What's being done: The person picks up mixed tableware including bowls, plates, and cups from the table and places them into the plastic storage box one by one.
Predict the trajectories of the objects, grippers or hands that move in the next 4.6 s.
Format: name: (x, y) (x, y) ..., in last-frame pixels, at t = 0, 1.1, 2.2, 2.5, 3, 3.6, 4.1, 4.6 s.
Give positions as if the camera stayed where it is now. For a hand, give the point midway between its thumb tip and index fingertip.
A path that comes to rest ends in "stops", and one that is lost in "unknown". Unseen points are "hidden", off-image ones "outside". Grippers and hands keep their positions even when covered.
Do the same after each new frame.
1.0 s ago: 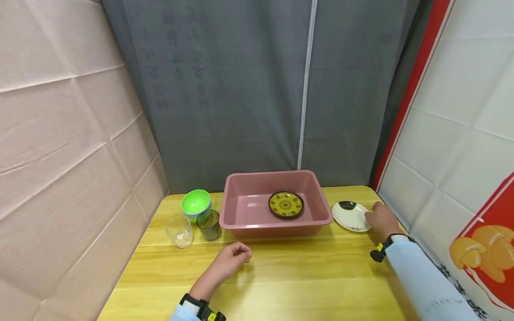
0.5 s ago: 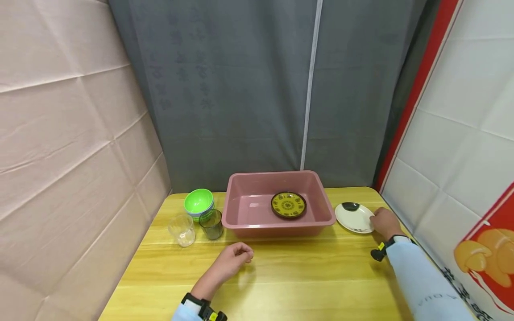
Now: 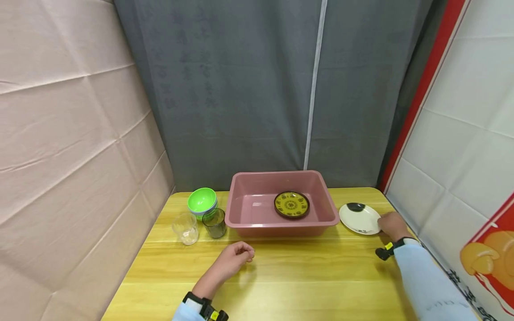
white plate with dark patch: (361, 218) (378, 227) (310, 248) (296, 252) (289, 254) (286, 255) (281, 248) (280, 220)
left hand: (253, 256) (247, 253) (258, 251) (263, 248) (266, 250) (265, 253) (260, 244) (260, 217)
right hand: (384, 225) (405, 225) (330, 238) (316, 241) (308, 244) (306, 245) (316, 246) (316, 256)

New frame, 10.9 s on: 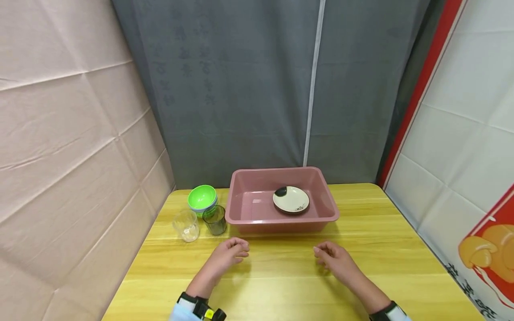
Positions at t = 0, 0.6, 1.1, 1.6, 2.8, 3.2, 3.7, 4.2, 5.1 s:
clear glass cup: (187, 226) (187, 226) (187, 226) (187, 226) (194, 238) (216, 248) (254, 257) (273, 256) (278, 255)
left hand: (245, 246) (186, 226) (166, 224) (170, 224) (180, 232) (205, 240) (242, 248) (261, 248) (268, 247)
right hand: (315, 251) (315, 254) (315, 257) (316, 261) (313, 263) (305, 259) (292, 253) (281, 249) (288, 246)

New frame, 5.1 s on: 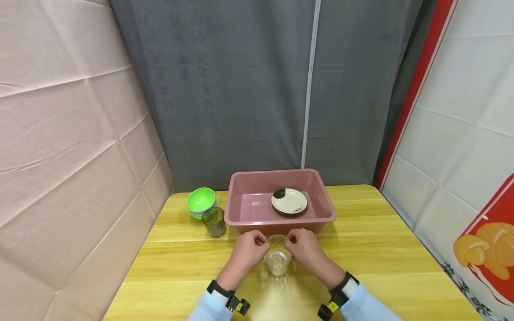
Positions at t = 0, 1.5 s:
clear glass cup: (277, 255) (268, 201)
left hand: (267, 248) (227, 256)
right hand: (287, 247) (273, 193)

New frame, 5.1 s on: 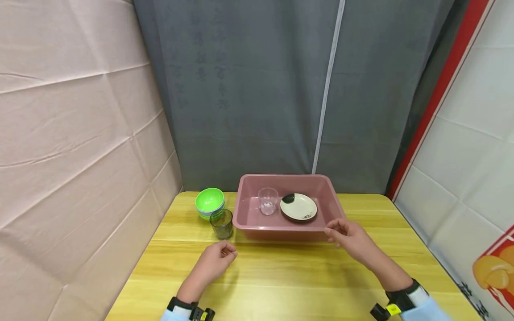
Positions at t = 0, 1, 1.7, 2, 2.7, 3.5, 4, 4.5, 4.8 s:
smoky gray glass cup: (222, 224) (222, 224) (222, 224) (223, 224) (220, 228) (225, 245) (251, 255) (273, 259) (279, 260)
left hand: (235, 255) (237, 257) (208, 227) (209, 222) (206, 224) (212, 238) (239, 246) (261, 250) (266, 251)
right hand: (326, 232) (330, 256) (328, 262) (327, 265) (327, 263) (327, 260) (316, 257) (296, 253) (291, 253)

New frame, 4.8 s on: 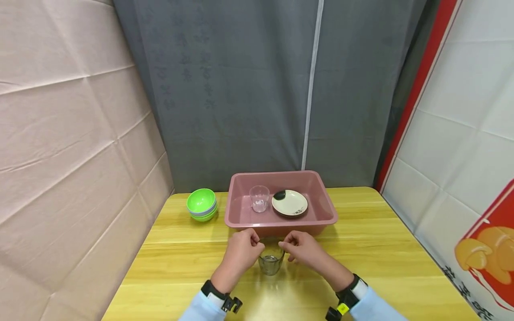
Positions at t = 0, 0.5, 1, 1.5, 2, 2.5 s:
smoky gray glass cup: (271, 255) (275, 254) (276, 255) (280, 253) (288, 241) (273, 212)
left hand: (258, 247) (262, 247) (263, 248) (261, 247) (232, 248) (218, 246)
right hand: (282, 248) (284, 248) (287, 248) (293, 246) (298, 231) (284, 202)

